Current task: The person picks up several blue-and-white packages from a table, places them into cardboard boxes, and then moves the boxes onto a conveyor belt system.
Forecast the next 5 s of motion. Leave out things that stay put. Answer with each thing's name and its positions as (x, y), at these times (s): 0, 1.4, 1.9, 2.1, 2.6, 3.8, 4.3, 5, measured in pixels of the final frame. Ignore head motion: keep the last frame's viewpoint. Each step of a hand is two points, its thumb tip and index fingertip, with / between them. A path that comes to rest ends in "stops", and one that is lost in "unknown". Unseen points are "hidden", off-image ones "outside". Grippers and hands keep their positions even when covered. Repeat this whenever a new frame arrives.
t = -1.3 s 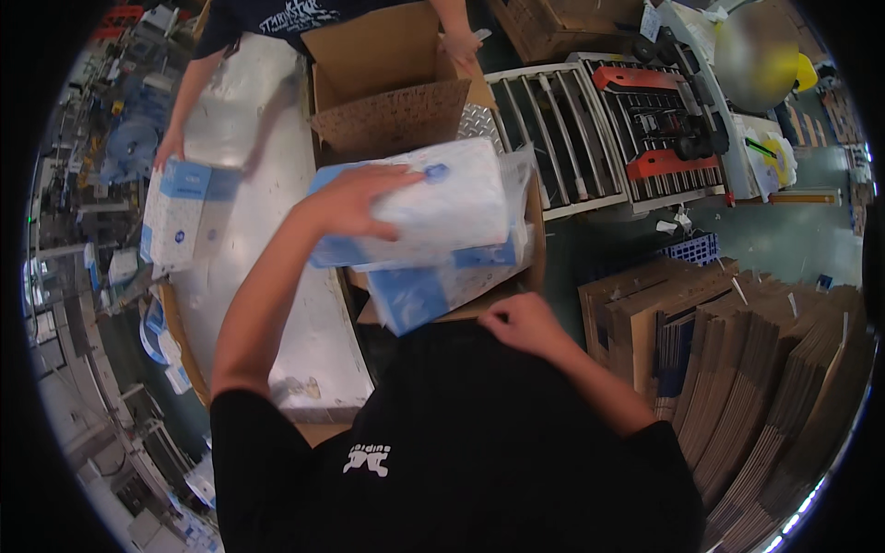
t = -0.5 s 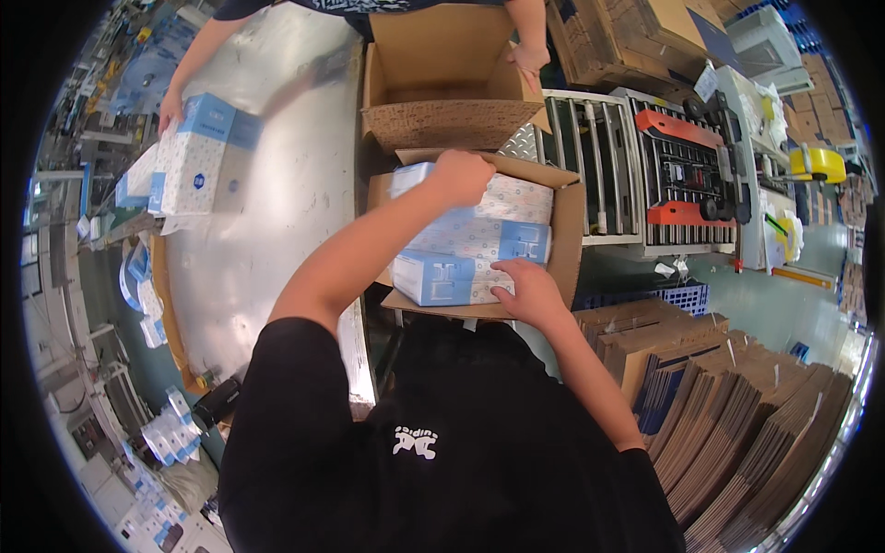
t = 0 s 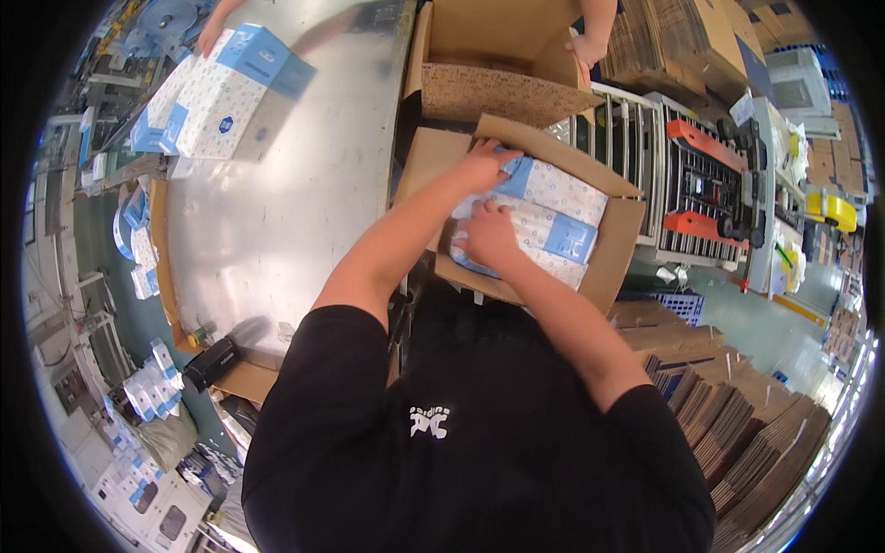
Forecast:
blue-and-white tissue pack: (523, 249) (572, 190) hidden hidden hidden hidden hidden hidden
brown and navy cardboard box: (523, 221) (565, 203) (556, 187) (621, 179) (696, 170) (781, 262) (781, 262) hidden
brown and navy cardboard box: hidden hidden hidden hidden hidden (777, 513) hidden (516, 220)
left hand: (505, 176)/(516, 153) (570, 176)/(597, 145) (484, 175)/(461, 152) (544, 192)/(515, 174) (668, 161)/(650, 138) (468, 243)/(470, 238) (473, 250)/(478, 240) (534, 190)/(542, 177)
right hand: (461, 246)/(460, 226) (565, 235)/(618, 218) (602, 203)/(611, 203) (623, 150)/(645, 143) (708, 158)/(724, 163) (724, 551)/(727, 548) unknown

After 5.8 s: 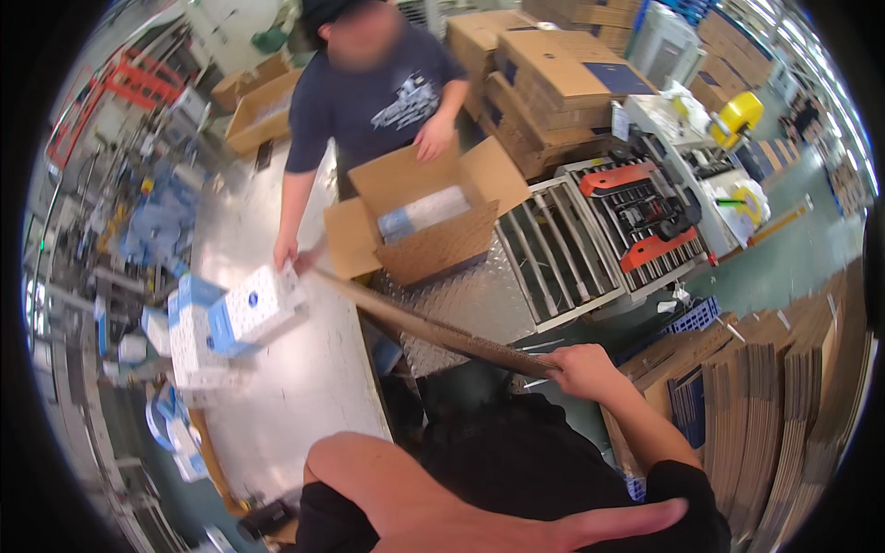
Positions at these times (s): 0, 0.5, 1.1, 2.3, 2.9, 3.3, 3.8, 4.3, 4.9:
brown and navy cardboard box: (436, 332) (442, 339) (465, 342) (538, 344) (461, 312) (519, 312) (507, 302) (444, 330) (448, 310)
left hand: (565, 466)/(600, 405) (393, 306)/(342, 293) (418, 315)/(382, 298) (533, 338)/(523, 285) (358, 335)/(374, 332) (483, 332)/(447, 296) (467, 346)/(444, 334) (306, 504)/(293, 503) (412, 523)/(412, 526)
right hand: (552, 373)/(544, 361) (537, 392)/(533, 373) (559, 411)/(552, 389) (582, 338)/(607, 305) (577, 306)/(572, 306) (499, 392)/(489, 371) (571, 293)/(573, 278) (501, 326)/(499, 307) (503, 302)/(500, 289)

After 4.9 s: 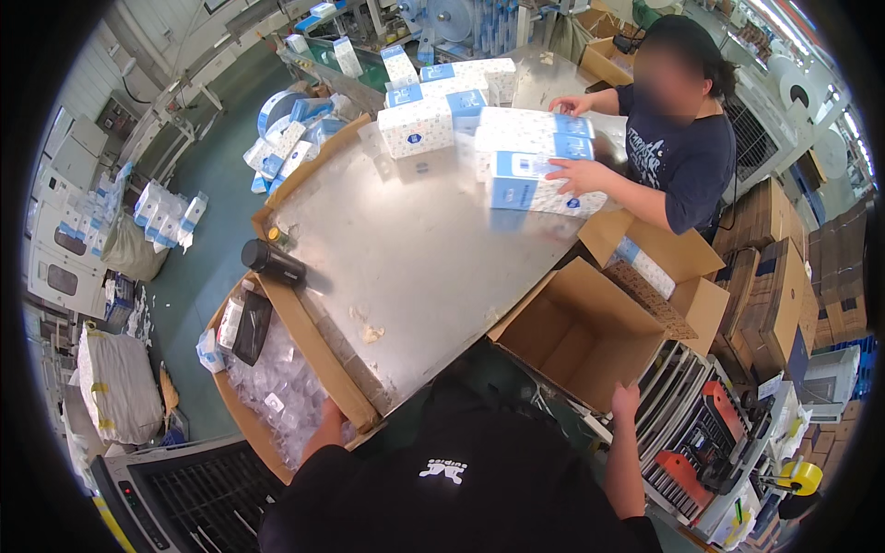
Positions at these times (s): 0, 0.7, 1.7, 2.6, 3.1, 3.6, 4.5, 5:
brown and navy cardboard box: (581, 336) (578, 335) (586, 356) stops
blue-and-white tissue pack: hidden (440, 127) (440, 127) (466, 173) (577, 266) (543, 367) (600, 344) (600, 344)
blue-and-white tissue pack: hidden hidden (477, 165) (551, 192) (709, 351) (712, 422) (512, 263) (689, 352)
left hand: (350, 400)/(344, 400) (282, 353)/(277, 346) (416, 157)/(409, 157) (438, 166)/(452, 181) (532, 276)/(541, 258) (495, 356)/(494, 354) (463, 303)/(470, 262) (585, 333)/(607, 326)
right hand: (618, 381)/(625, 371) (612, 384)/(616, 377) (598, 313)/(600, 299) (591, 214)/(592, 206) (715, 372)/(701, 352) (704, 443)/(731, 442) (550, 328)/(566, 300) (648, 393)/(668, 381)

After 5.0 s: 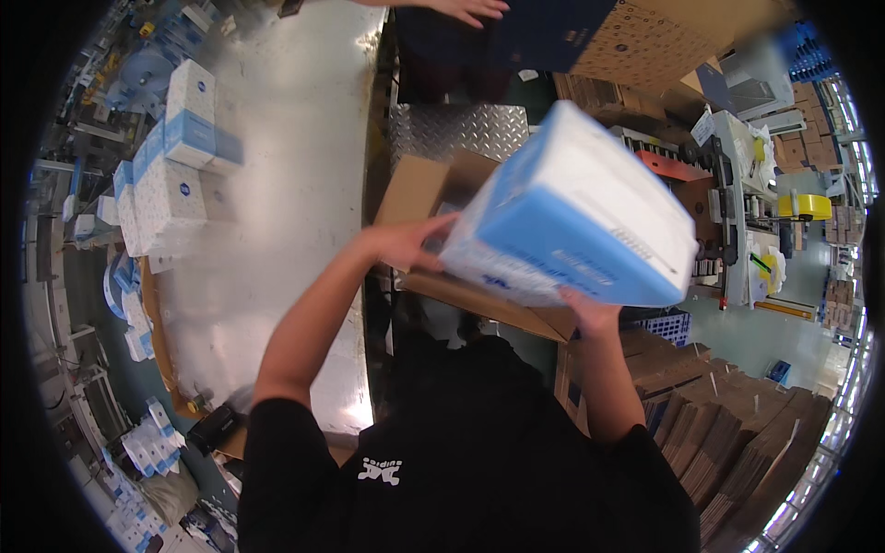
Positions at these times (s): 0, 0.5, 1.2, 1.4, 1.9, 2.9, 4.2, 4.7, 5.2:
blue-and-white tissue pack: (574, 214) (488, 221) (463, 270) (463, 270) (463, 270) hidden hidden hidden hidden
blue-and-white tissue pack: (127, 207) (127, 207) (127, 207) (126, 229) (164, 245) (183, 243) (464, 318) (476, 313) (486, 312)
blue-and-white tissue pack: (147, 198) (147, 198) (147, 198) (147, 207) (179, 201) (292, 221) (500, 235) (492, 233) (492, 233)
blue-and-white tissue pack: (173, 191) (173, 191) (173, 191) (173, 182) (214, 170) (426, 215) (543, 283) (534, 267) (544, 270)
left hand: (441, 270)/(463, 234) (479, 257)/(484, 239) (160, 186)/(139, 202) (144, 224)/(144, 234) (196, 246)/(201, 240) (250, 327)/(242, 261) (483, 257)/(523, 217) (459, 317)/(446, 275) (470, 320)/(447, 272)
right hand: (557, 292)/(574, 254) (519, 240)/(523, 203) (465, 249)/(463, 242) (423, 245)/(420, 241) (246, 196)/(243, 184) (402, 304)/(391, 262) (528, 302)/(575, 269) (520, 271)/(571, 253) (548, 268)/(552, 262)

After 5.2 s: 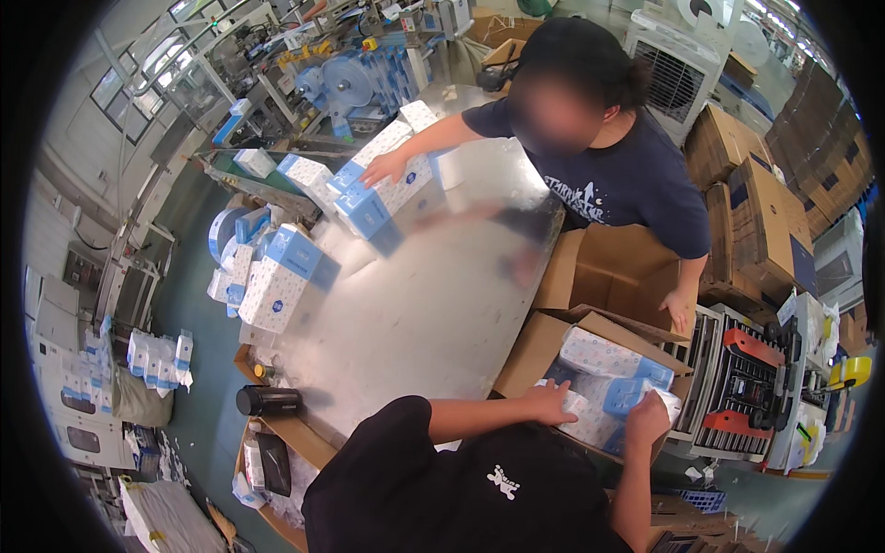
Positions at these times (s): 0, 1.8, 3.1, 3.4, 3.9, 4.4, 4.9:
brown and navy cardboard box: (597, 390) (632, 411) (741, 368) (756, 376) (756, 376) (756, 376) hidden
left hand: (573, 420)/(567, 379) (607, 427)/(609, 416) (722, 348)/(713, 327) (713, 371)/(705, 360) (520, 410)/(517, 407) (545, 411)/(548, 407) (659, 469)/(700, 431)
right hand: (647, 397)/(650, 395) (625, 477)/(627, 446) (748, 362)/(761, 359) (727, 396)/(740, 389) unknown

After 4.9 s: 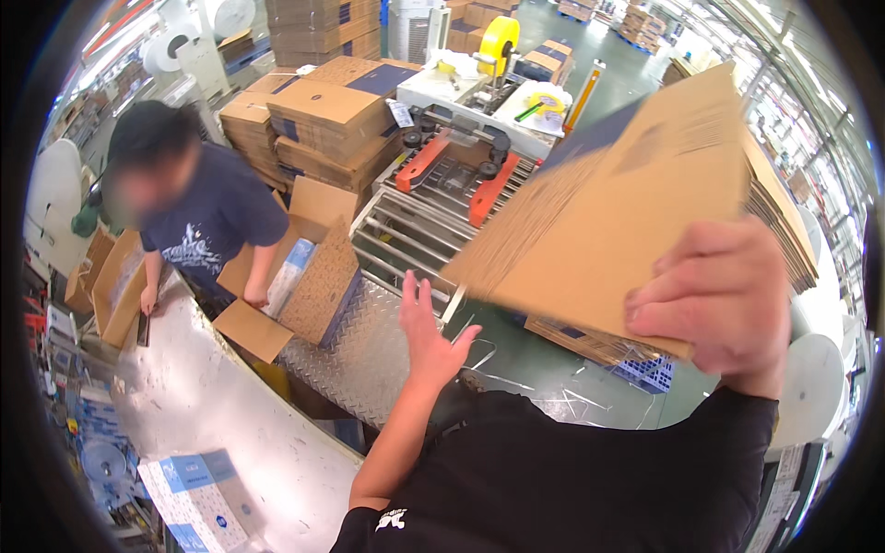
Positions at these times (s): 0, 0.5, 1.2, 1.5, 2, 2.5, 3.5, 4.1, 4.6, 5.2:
brown and navy cardboard box: (615, 214) (387, 381) (437, 330) (443, 336) (383, 378) (394, 353) (424, 321) (365, 377) (363, 358) (361, 351)
left hand: (465, 330)/(427, 287) (347, 384)/(332, 385) (424, 401)/(382, 358) (444, 367)/(435, 345) (370, 390)/(336, 387) (346, 408)/(338, 415) (377, 384)/(352, 363) (341, 551)/(333, 552) (521, 548)/outside outside
right hand: (656, 311)/(647, 299) (498, 359)/(471, 347) (483, 270)/(481, 263) (521, 333)/(496, 330) (467, 329)/(451, 317) (459, 283)/(458, 281) (484, 272)/(482, 262) (414, 329)/(412, 324) (399, 309)/(394, 305) (401, 302)/(396, 298)

